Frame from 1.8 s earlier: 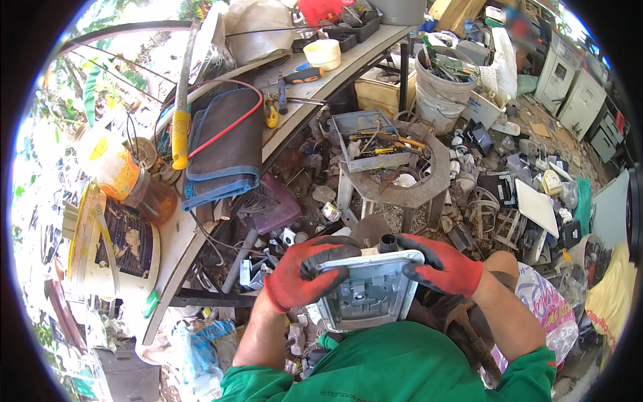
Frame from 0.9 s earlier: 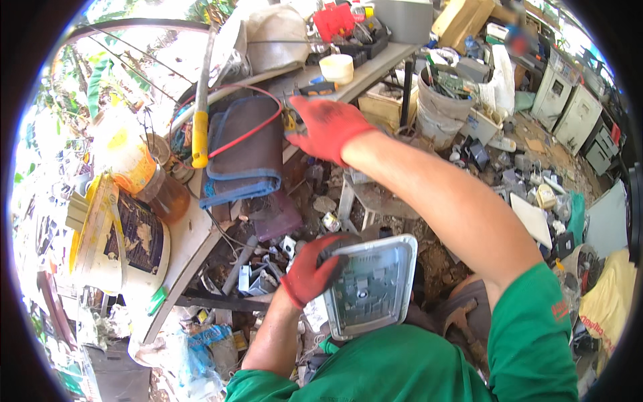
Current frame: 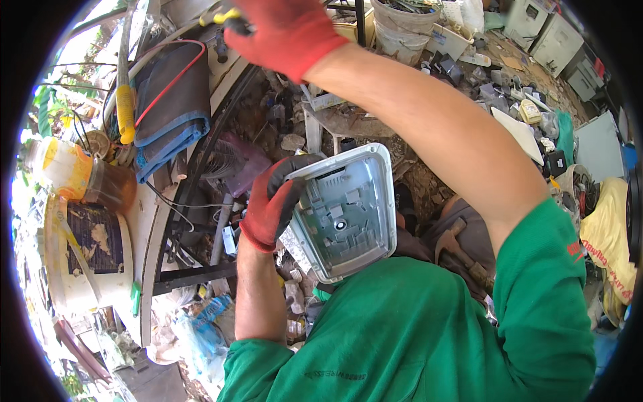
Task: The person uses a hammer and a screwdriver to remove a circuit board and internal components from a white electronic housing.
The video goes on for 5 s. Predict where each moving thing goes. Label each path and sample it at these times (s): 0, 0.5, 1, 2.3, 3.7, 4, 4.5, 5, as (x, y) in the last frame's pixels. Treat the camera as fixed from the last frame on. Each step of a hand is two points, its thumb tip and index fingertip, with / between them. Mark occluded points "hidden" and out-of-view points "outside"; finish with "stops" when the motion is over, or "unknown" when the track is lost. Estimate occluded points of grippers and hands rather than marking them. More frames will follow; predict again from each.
white metal electronic housing: (342, 213) (349, 215) stops
yellow and black screwdriver: (223, 18) (425, 189) (405, 204) (402, 203) (382, 165) (367, 174) (383, 179) (382, 178)
left hand: (303, 184)/(312, 162) (321, 193)/(320, 162) (335, 186)/(325, 162) (347, 181)/(334, 160) (325, 174)/(338, 143) (344, 180)/(350, 156) stops
right hand: (231, 28)/(235, 5) (472, 203)/(471, 177) (435, 237)/(444, 213) (430, 240)/(429, 211) (428, 192)/(397, 162) (399, 206)/(372, 183) (401, 215)/(383, 180) (403, 213)/(388, 170)

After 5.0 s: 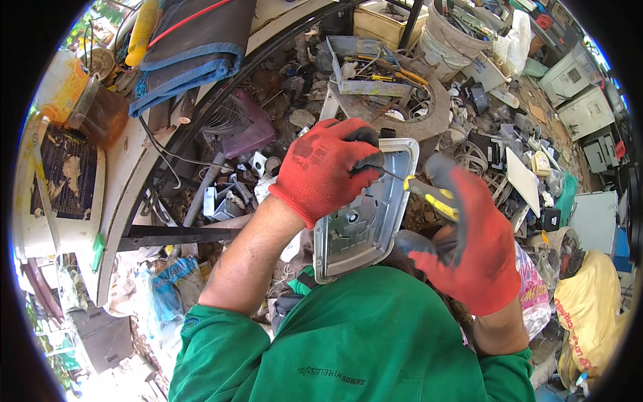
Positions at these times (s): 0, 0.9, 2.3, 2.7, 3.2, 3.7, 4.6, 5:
yellow and black screwdriver: (417, 188) (407, 188) (412, 185) (418, 190) (414, 190) (409, 187) (409, 190) (430, 198)
left hand: (369, 176)/(375, 156) (368, 175)/(370, 154) (368, 179)/(371, 157) (362, 173)/(369, 144) (363, 175)/(365, 149) (362, 175)/(370, 150) (364, 174)/(365, 151) (357, 180)/(359, 130)
right hand: (426, 232)/(431, 183) (427, 233)/(427, 188) (431, 230)/(443, 179) (438, 234)/(449, 188) (433, 234)/(442, 185) (431, 230)/(423, 189) (417, 233)/(437, 182) (437, 237)/(464, 195)

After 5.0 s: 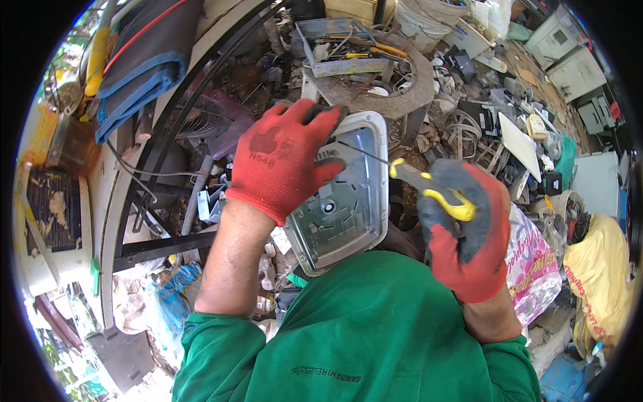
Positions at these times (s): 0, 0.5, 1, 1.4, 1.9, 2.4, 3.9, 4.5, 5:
white metal electronic housing: (337, 196) (338, 196) (339, 194) (338, 194) (339, 193) (337, 195) (330, 208) stops
yellow and black screwdriver: (410, 175) (393, 175) (395, 178) (391, 174) (389, 169) (397, 160) (390, 142) (391, 151) (395, 145)
left hand: (334, 165)/(328, 112) (334, 161)/(320, 113) (338, 162)/(320, 114) (337, 162)/(320, 114) (337, 163)/(322, 114) (338, 161)/(332, 112) (352, 138)/(374, 134) (361, 135)/(384, 122) (366, 136)/(389, 129)
right hand: (425, 218)/(447, 168) (406, 224)/(424, 169) (407, 227)/(425, 173) (403, 226)/(419, 171) (401, 215)/(409, 160) (416, 208)/(412, 164) (439, 166)/(409, 126) (438, 174)/(409, 140) (439, 171)/(414, 129)

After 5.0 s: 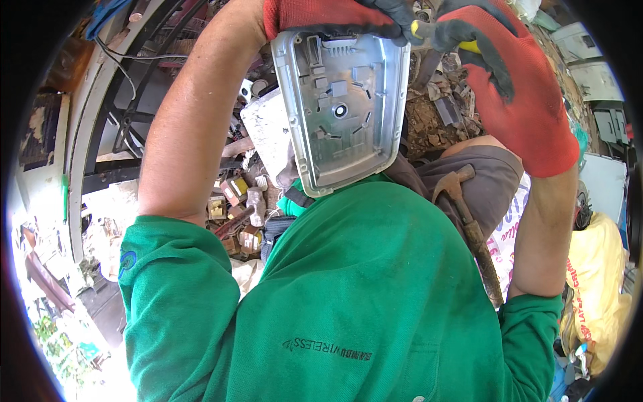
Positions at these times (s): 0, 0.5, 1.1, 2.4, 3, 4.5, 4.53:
left hand: (388, 32)/(414, 32) (382, 36)/(404, 31) (383, 25)/(406, 27) (388, 34)/(406, 27) (388, 31)/(405, 27) (386, 23)/(394, 35) (387, 23)/(394, 35)
right hand: (473, 69)/(447, 16) (469, 49)/outside (478, 72)/(457, 19) (470, 61)/(453, 4) (470, 59)/(455, 8) (466, 62)/(455, 15) (465, 61)/(454, 15)

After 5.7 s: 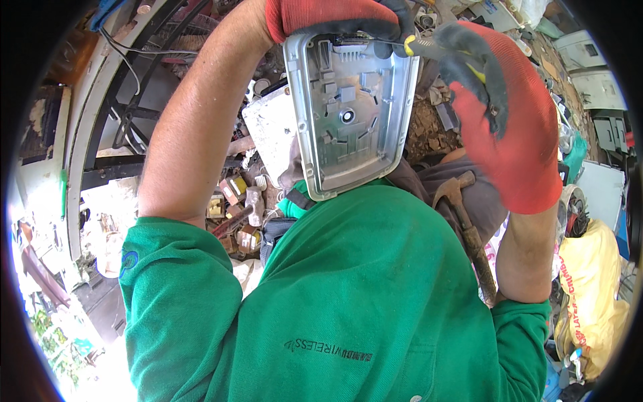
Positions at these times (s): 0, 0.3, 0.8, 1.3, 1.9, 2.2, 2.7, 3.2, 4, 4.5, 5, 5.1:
white metal electronic housing: (351, 114) (345, 114) (355, 107) (365, 101) (354, 112) (357, 105) (355, 101) (364, 99) (365, 99) (365, 97) (356, 96) (360, 94)
yellow and black screwdriver: (422, 48) (403, 55) (404, 59) (404, 61) (441, 58) (412, 57) (425, 57) (437, 55) (406, 37) (464, 70) (381, 63) (383, 62)
left hand: (393, 33)/(400, 47) (385, 38)/(400, 48) (373, 46)/(398, 37) (371, 52)/(393, 48) (396, 49)/(414, 54) (396, 13)/(415, 18) outside/(370, 0) (336, 50)/(359, 16) (336, 53)/(359, 18) (337, 47)/(354, 17) (332, 35)/(341, 20) (332, 33)/(343, 21)
right hand: (469, 81)/(455, 28) (453, 106)/(430, 57) (459, 90)/(459, 40) (510, 92)/(504, 28) (478, 100)/(461, 59) (452, 116)/(436, 74) (455, 104)/(454, 44) (464, 96)/(464, 38) (455, 102)/(456, 64) (440, 77)/(443, 51) (349, 61)/(375, 47) (351, 58)/(374, 45)

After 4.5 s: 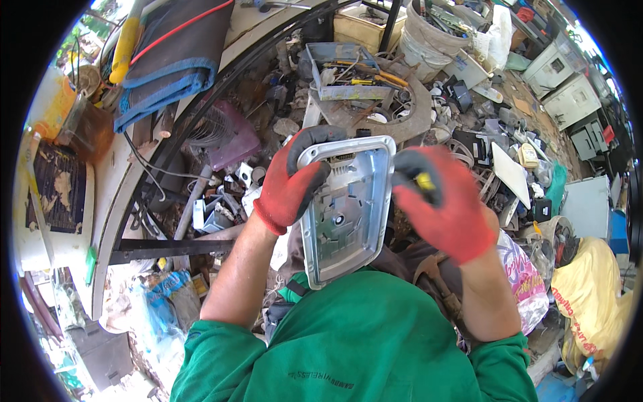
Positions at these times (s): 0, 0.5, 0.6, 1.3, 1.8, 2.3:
yellow and black screwdriver: (422, 180) (358, 171) (360, 170) (381, 163) (458, 54) outside
left hand: (321, 169)/(334, 136) (315, 167)/(323, 141) (315, 166)/(324, 143) (306, 172)/(315, 146) (303, 177)/(315, 151) (311, 176)/(321, 150)
right hand: (401, 192)/(405, 164) (332, 174)/(353, 155) (333, 171)/(352, 154) (364, 166)/(369, 143) (490, 62)/(496, 37) outside

